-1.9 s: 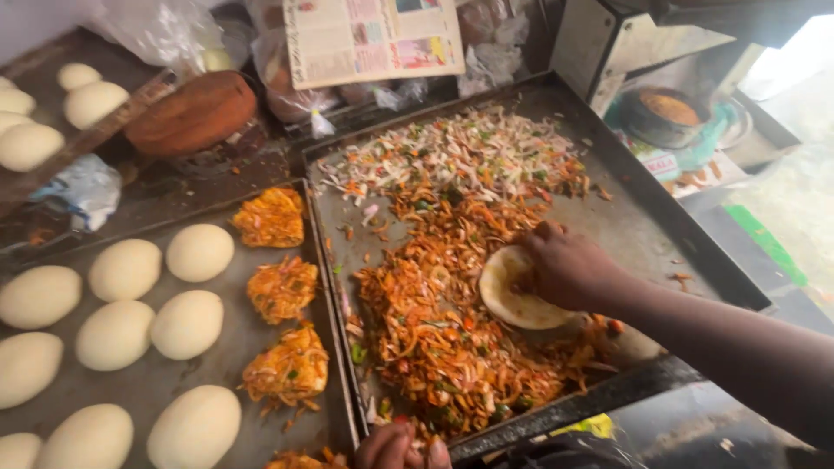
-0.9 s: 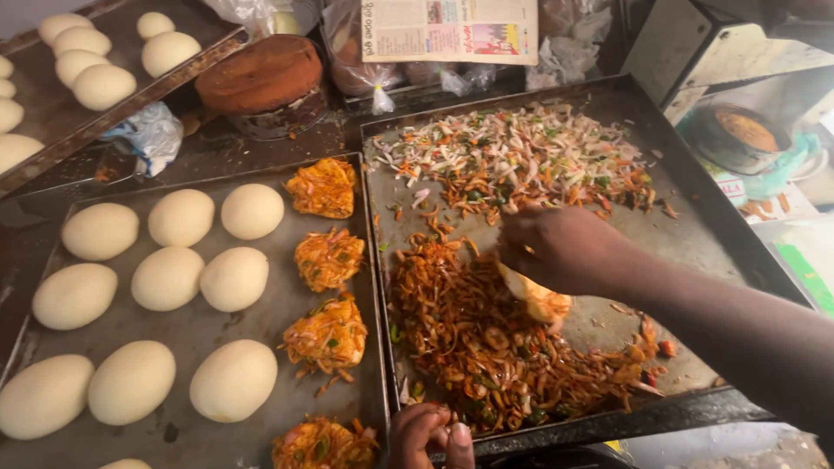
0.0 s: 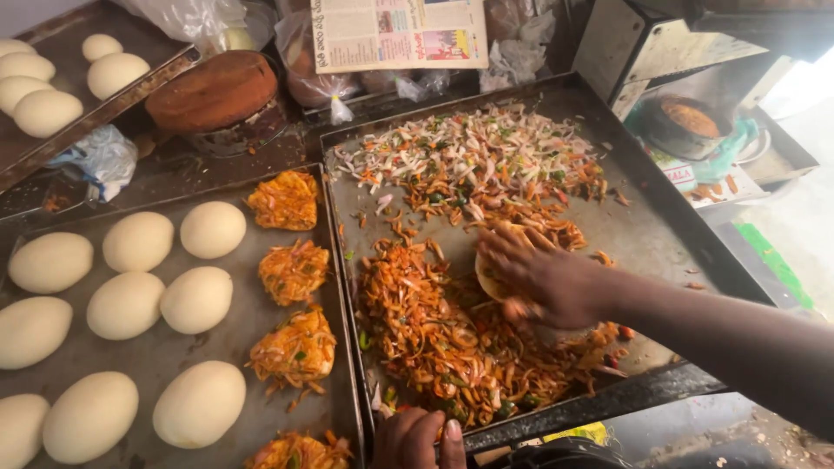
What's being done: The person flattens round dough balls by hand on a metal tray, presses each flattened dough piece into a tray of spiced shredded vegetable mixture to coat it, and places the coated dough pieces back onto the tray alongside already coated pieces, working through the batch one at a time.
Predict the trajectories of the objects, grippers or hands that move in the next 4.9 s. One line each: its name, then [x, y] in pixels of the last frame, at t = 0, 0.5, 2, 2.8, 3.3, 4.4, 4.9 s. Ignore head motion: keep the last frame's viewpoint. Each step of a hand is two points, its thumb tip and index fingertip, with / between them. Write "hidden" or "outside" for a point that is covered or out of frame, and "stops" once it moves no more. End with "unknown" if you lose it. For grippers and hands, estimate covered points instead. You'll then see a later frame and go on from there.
round dough piece: [506, 261] [523, 265] [565, 227] [479, 263] [483, 269] [473, 274] [468, 270]
left hand: [449, 429]/[436, 416] [341, 233]/[338, 235] [344, 249]/[335, 243] stops
right hand: [503, 308]/[478, 243] [515, 252]/[497, 229] [525, 245]/[535, 230] [456, 337]/[431, 289] [510, 335]/[487, 297] [492, 333]/[460, 292] [485, 309]/[475, 257]

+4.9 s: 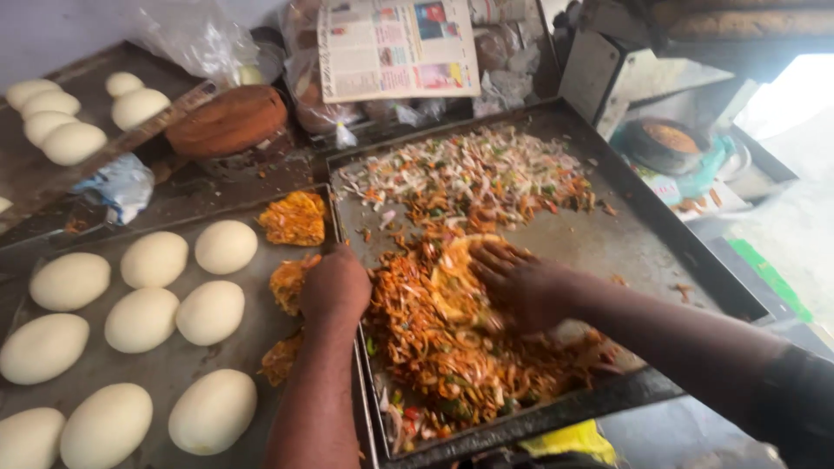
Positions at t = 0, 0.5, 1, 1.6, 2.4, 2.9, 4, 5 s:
round dough piece: [469, 279] [471, 273] [489, 276] [479, 277] [482, 283] [476, 297] [509, 300] [496, 287]
left hand: [350, 264]/[342, 262] [346, 264]/[336, 259] [355, 260]/[349, 261] [353, 277]/[347, 274] [352, 272]/[348, 270] [350, 276]/[341, 261] [352, 276]/[345, 265] [359, 290]/[349, 281]
right hand: [486, 315]/[475, 266] [461, 325]/[442, 279] [519, 393]/[484, 314] [491, 284]/[470, 264] [470, 251]/[463, 235] [482, 319]/[464, 287] [551, 319]/[508, 286] [499, 303]/[491, 270]

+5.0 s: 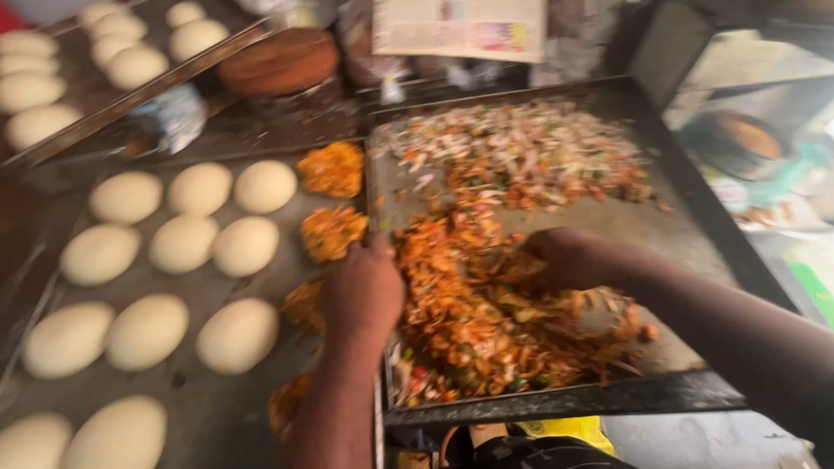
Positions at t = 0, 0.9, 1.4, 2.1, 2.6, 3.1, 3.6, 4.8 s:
round dough piece: [524, 271] [215, 401] [214, 411] [210, 412] [218, 428] stops
round dough piece: [237, 335] [237, 335] [237, 335] [237, 335] [244, 332] [326, 275] [483, 340] [491, 302]
left hand: [383, 254]/[375, 244] outside outside outside outside outside [451, 415]/[430, 396] [475, 414]/[458, 400]
right hand: [524, 288]/[521, 253] [178, 421]/[188, 378] [262, 467]/[213, 428] outside/[181, 422] [220, 344]/[234, 310] [317, 262]/[319, 232] [477, 341]/[473, 302] [550, 307]/[534, 263]

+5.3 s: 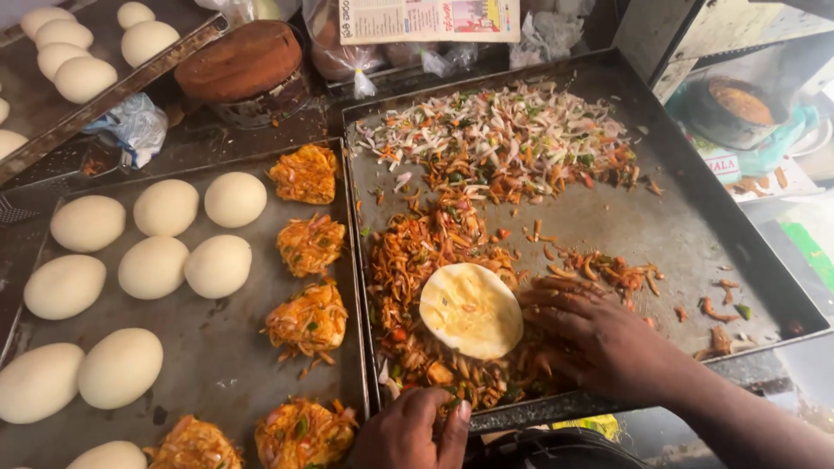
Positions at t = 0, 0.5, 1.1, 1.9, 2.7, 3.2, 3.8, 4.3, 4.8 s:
round dough piece: [470, 310] [455, 294] [470, 300] [499, 295] [503, 298] [500, 294] [505, 292] [504, 298] [499, 288]
left hand: [457, 405]/[441, 393] [462, 400]/[444, 395] [448, 397]/[443, 403] [441, 402]/[436, 393] [445, 405]/[436, 393] [444, 403]/[433, 394] [445, 403]/[435, 395] [444, 411]/[434, 398] [441, 414]/[427, 402]
right hand: [544, 362]/[528, 310] [471, 381]/[431, 305] [466, 287]/[461, 263] [494, 378]/[468, 300] [525, 391]/[500, 340] [525, 329]/[511, 272] [486, 388]/[463, 321] [536, 391]/[510, 331] [494, 329]/[470, 263]

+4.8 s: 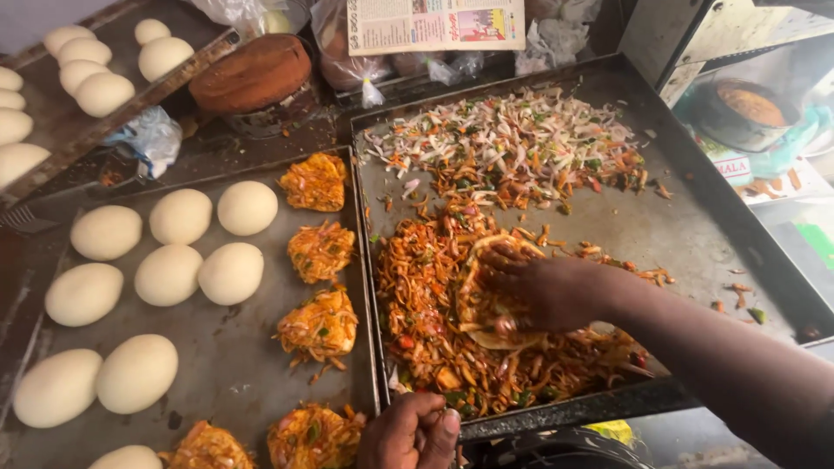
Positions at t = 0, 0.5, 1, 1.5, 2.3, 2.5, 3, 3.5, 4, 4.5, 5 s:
right hand: [498, 332]/[474, 266] [524, 353]/[489, 332] [478, 383]/[453, 322] [535, 363]/[511, 334] [473, 330]/[459, 298] [480, 333]/[453, 291] [537, 410]/[496, 346] [479, 263]/[473, 255] [492, 278]/[486, 254] [494, 269]/[478, 219] [540, 360]/[508, 298]

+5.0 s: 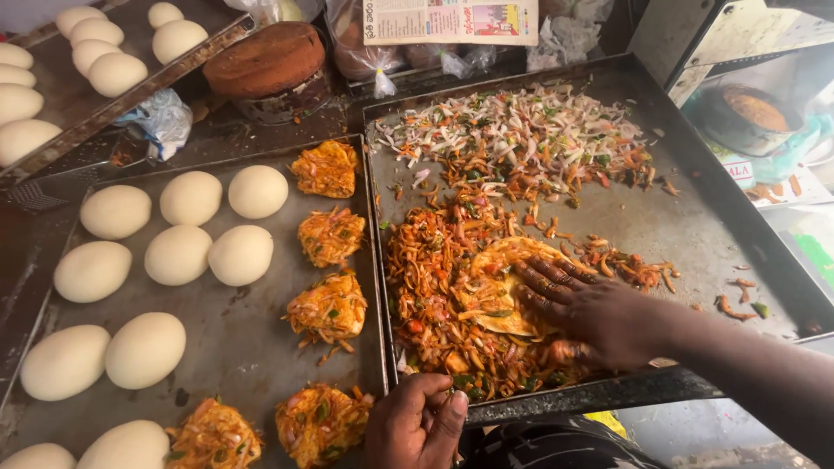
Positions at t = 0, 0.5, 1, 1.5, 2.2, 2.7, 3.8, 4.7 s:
round dough piece: [512, 285] [512, 282] [517, 277] [518, 284] [504, 280] [513, 285] [509, 294] [495, 299]
left hand: [455, 396]/[444, 381] [451, 393]/[441, 378] [451, 396]/[439, 379] [454, 413]/[443, 391] [445, 407]/[433, 392] [444, 413]/[433, 397] [449, 410]/[439, 390] [453, 405]/[442, 389]
right hand: [549, 347]/[517, 285] [498, 305]/[475, 273] [524, 377]/[493, 302] [512, 359]/[481, 309] [498, 330]/[474, 294] [542, 348]/[510, 306] [502, 257]/[502, 242] [500, 313]/[476, 264]

